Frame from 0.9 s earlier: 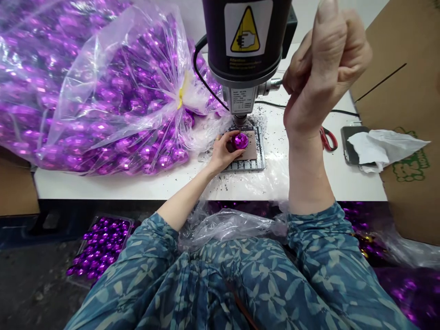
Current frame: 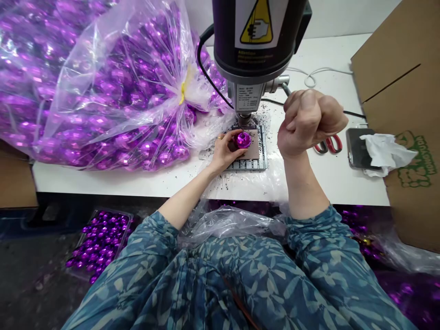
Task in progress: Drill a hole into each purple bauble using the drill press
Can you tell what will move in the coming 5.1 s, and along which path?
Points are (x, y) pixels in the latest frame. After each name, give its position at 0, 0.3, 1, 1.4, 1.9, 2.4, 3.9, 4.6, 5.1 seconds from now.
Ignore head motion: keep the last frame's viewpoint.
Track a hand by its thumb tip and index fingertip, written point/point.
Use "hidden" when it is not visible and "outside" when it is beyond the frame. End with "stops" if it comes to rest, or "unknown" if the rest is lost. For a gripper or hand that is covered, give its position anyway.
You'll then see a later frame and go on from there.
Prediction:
shiny purple bauble: hidden hidden hidden hidden (198, 105) (228, 140) (243, 139) stops
drill press feed lever: (287, 91) (288, 87) (291, 74) (291, 73) (291, 74) (292, 77) (291, 81) (289, 85) (287, 90)
left hand: (247, 150)/(241, 132) (247, 150)/(241, 132) (226, 219)/(222, 211) (206, 121)/(210, 118) (201, 102)/(199, 94) (223, 127)/(224, 132) (250, 149)/(241, 134) stops
right hand: (306, 96)/(301, 129) (327, 61)/(304, 109) outside/(329, 38) outside/(329, 42) outside/(325, 44) outside/(325, 42) (356, 3)/(313, 76) (340, 54)/(303, 103) (308, 91)/(305, 124)

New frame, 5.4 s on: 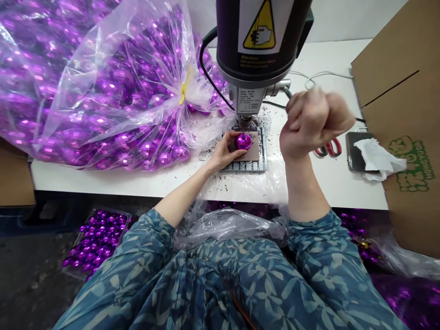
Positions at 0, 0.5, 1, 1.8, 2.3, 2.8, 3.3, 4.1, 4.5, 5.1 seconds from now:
shiny purple bauble: (244, 141) (237, 147) (237, 212) hidden hidden hidden hidden hidden hidden hidden
shiny purple bauble: hidden hidden hidden hidden (213, 122) (232, 144) (239, 139) (243, 143) stops
drill press feed lever: (289, 93) (294, 77) (293, 78) (292, 75) (294, 75) (293, 80) (292, 80) (291, 83) (289, 88) (287, 95)
left hand: (250, 153)/(240, 137) (243, 156)/(233, 140) (233, 224)/(244, 224) (210, 116)/(208, 101) (208, 112)/(213, 116) (236, 151)/(230, 135) (242, 148)/(234, 132) (247, 153)/(241, 136) stops
right hand: (318, 86)/(305, 124) outside/(343, 24) outside/(337, 19) outside/(330, 39) outside/(324, 44) outside/(340, 31) outside/(339, 36) outside/(319, 62) (354, 22)/(311, 93) (311, 95)/(303, 128)

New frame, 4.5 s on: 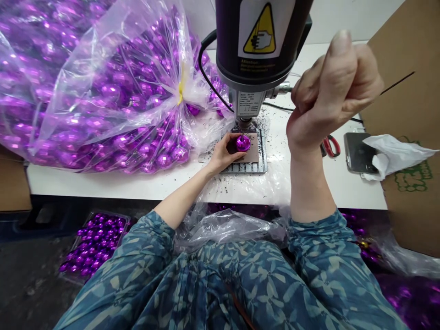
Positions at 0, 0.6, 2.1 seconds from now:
drill press feed lever: (290, 90) (288, 96) (296, 76)
left hand: (248, 153)/(240, 136) (248, 153)/(240, 136) (233, 209)/(233, 207)
right hand: (358, 23)/(312, 94) (313, 97)/(304, 128) outside/(350, 28)

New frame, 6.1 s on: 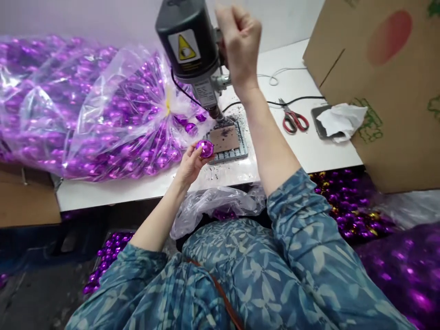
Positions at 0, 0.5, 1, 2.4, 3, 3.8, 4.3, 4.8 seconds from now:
shiny purple bauble: (205, 149) (209, 136) (214, 133) (224, 134) (224, 134) (224, 133) (226, 199) (221, 195)
drill press feed lever: (225, 66) (226, 70) (218, 68) (229, 70) (220, 79) (220, 77) (226, 74) (230, 71)
left hand: (202, 145)/(200, 145) (202, 131)/(205, 133) (214, 137)/(210, 130) (229, 142)/(222, 128) (229, 142)/(222, 128) (230, 141)/(222, 128) (229, 203)/(225, 192) (230, 196)/(227, 189)
right hand: outside outside/(238, 34) (217, 11)/(232, 38) (235, 10)/(235, 41) (225, 61)/(240, 92) (225, 53)/(243, 92) unknown

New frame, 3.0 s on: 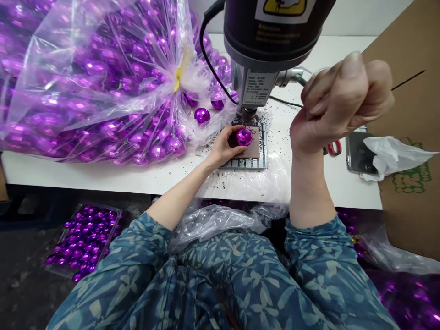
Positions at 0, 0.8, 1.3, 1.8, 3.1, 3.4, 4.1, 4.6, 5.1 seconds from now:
shiny purple bauble: (244, 137) (244, 135) (231, 218) (222, 203) hidden hidden hidden hidden hidden
shiny purple bauble: (201, 115) (201, 115) (201, 115) (201, 115) (210, 130) (223, 134) (236, 132) (243, 138) (244, 137)
drill press feed lever: (302, 81) (305, 78) (307, 71) (309, 65) (317, 63) (311, 61) (311, 59) (312, 59) (316, 66)
left hand: (248, 148)/(243, 128) (248, 148)/(243, 127) (235, 227)/(230, 207) (232, 208)/(229, 198) (209, 121)/(211, 124) (219, 123)/(222, 126) (240, 139)/(236, 122) (245, 149)/(242, 128) (247, 149)/(242, 128)
right hand: (355, 57)/(318, 110) (368, 40)/(323, 111) unknown

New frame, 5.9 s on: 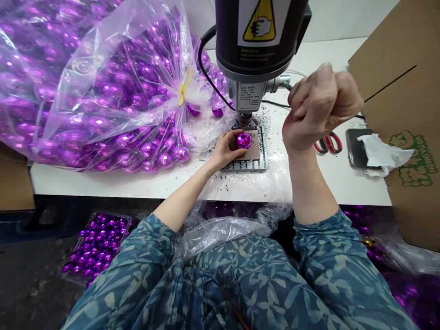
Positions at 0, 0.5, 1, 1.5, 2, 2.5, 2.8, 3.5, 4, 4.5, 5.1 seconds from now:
shiny purple bauble: (244, 140) (244, 140) (240, 140) (222, 212) hidden hidden hidden hidden hidden hidden hidden
shiny purple bauble: (218, 111) (218, 111) (218, 111) (218, 111) (221, 106) (228, 146) (234, 140) (244, 140) (243, 140) (243, 140) (219, 211)
drill press feed lever: (289, 87) (288, 88) (293, 75) (292, 68) (294, 67) (292, 69) (293, 71) (293, 73) (288, 85) (287, 90) (289, 71)
left hand: (247, 151)/(243, 132) (246, 151)/(243, 133) (245, 149)/(238, 133) (219, 160)/(223, 163) (223, 112)/(225, 102) (230, 150)/(226, 136) (236, 142)/(234, 134) (247, 149)/(241, 133) (247, 149)/(242, 133) (247, 149)/(242, 133) (223, 162)/(226, 164)
right hand: (340, 66)/(309, 113) (317, 87)/(298, 124) unknown

